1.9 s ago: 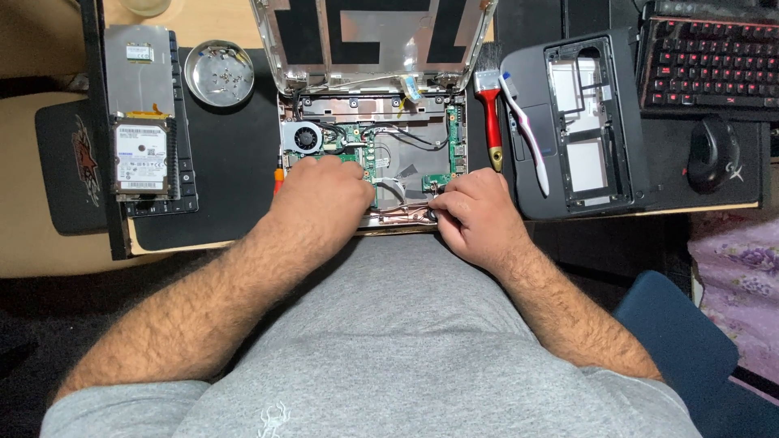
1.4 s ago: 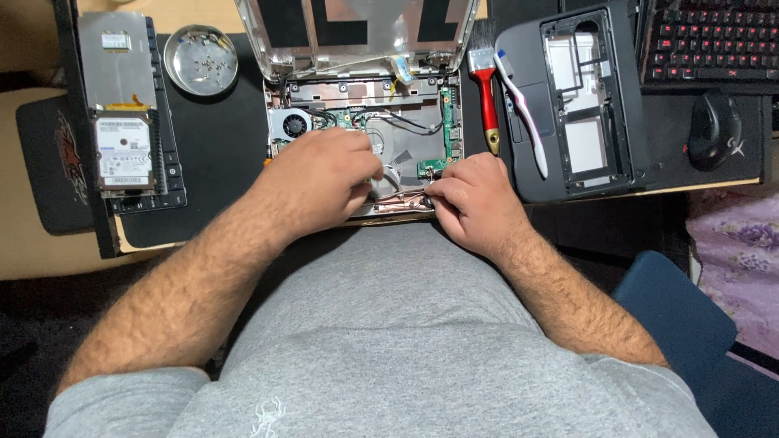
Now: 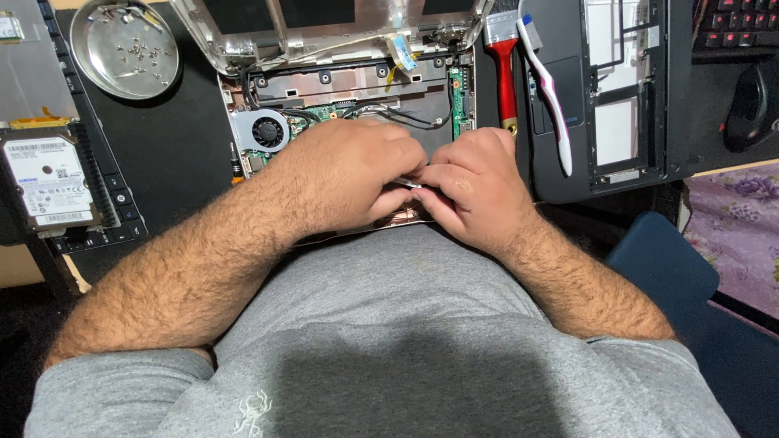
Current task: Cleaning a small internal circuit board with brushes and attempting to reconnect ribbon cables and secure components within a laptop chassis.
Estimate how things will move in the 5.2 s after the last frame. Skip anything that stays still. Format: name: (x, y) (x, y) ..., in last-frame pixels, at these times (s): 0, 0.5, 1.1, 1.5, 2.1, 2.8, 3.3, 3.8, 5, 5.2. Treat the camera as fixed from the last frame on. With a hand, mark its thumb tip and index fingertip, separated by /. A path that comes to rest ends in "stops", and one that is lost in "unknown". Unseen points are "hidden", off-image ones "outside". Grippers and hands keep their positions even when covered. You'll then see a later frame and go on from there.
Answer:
white ribbon cable: (410, 184) (416, 179) (424, 184) (423, 179) (424, 182) (424, 184) (423, 186) (426, 184) hidden hidden
left hand: (409, 196)/(404, 177) (419, 190)/(413, 173) (419, 181)/(410, 179) (416, 181)/(407, 175) (429, 170)/(405, 170) (428, 182)/(407, 172) (428, 180)/(407, 173) (427, 183)/(408, 176) (417, 187)/(406, 180) (417, 190)/(405, 183)

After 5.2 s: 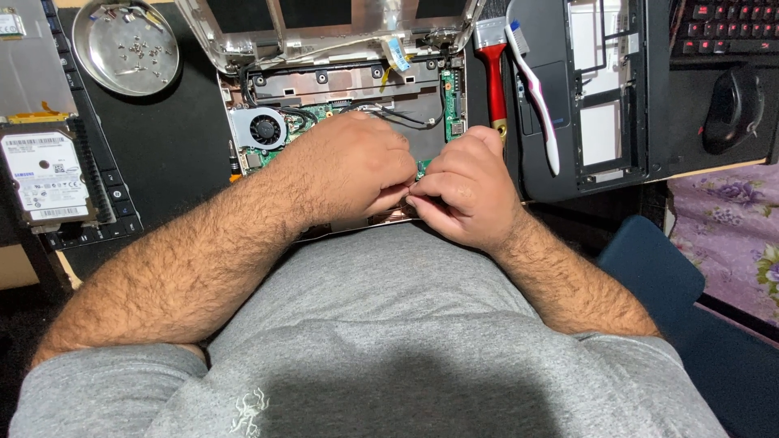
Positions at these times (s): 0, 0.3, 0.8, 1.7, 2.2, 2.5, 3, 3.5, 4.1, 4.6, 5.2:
left hand: (412, 187)/(400, 181) (409, 191)/(402, 182) (409, 188)/(401, 179) (401, 175)/(393, 170) (410, 165)/(396, 163) (413, 163)/(398, 163) stops
right hand: (406, 192)/(412, 190) (409, 190)/(417, 186) (410, 190)/(419, 186) (429, 184)/(435, 179) (439, 172)/(443, 170) (437, 169)/(441, 167) (436, 169)/(439, 167) stops

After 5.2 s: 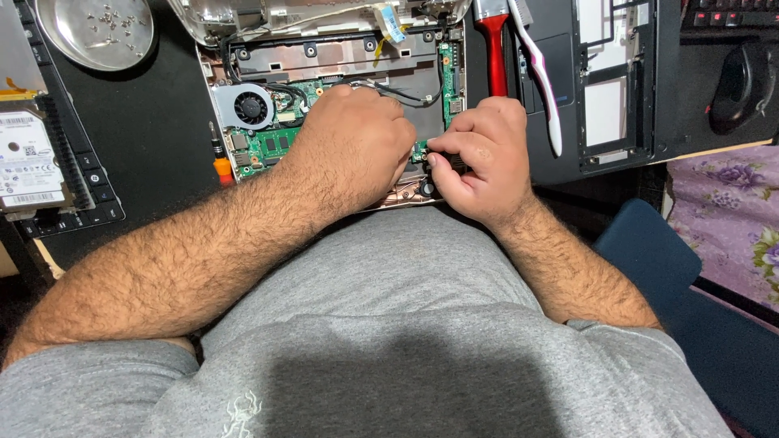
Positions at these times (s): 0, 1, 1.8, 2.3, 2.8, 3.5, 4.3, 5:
left hand: (410, 140)/(393, 145) (412, 145)/(396, 147) (410, 144)/(395, 145) (411, 139)/(397, 144) (412, 143)/(396, 145) (416, 145)/(394, 143) (412, 148)/(399, 142) (403, 157)/(399, 142)
right hand: (428, 151)/(430, 145) (426, 152)/(428, 146) (426, 152)/(428, 146) (426, 153)/(427, 147) (426, 153)/(430, 147) (424, 153)/(428, 147) (420, 162)/(421, 156) (406, 150)/(416, 149)

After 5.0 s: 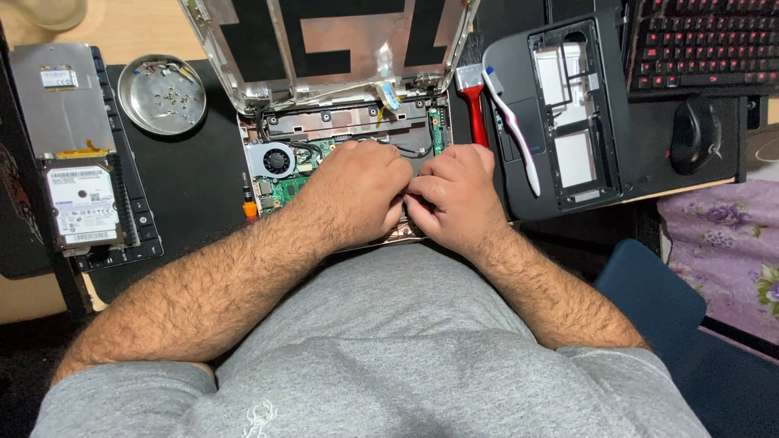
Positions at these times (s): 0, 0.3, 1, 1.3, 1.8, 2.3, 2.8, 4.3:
right hand: (403, 192)/(412, 191) (402, 190)/(410, 189) (407, 192)/(413, 189) (407, 196)/(413, 192) (409, 190)/(416, 191) (412, 192)/(420, 194) (414, 193)/(424, 196) (422, 192)/(429, 196)

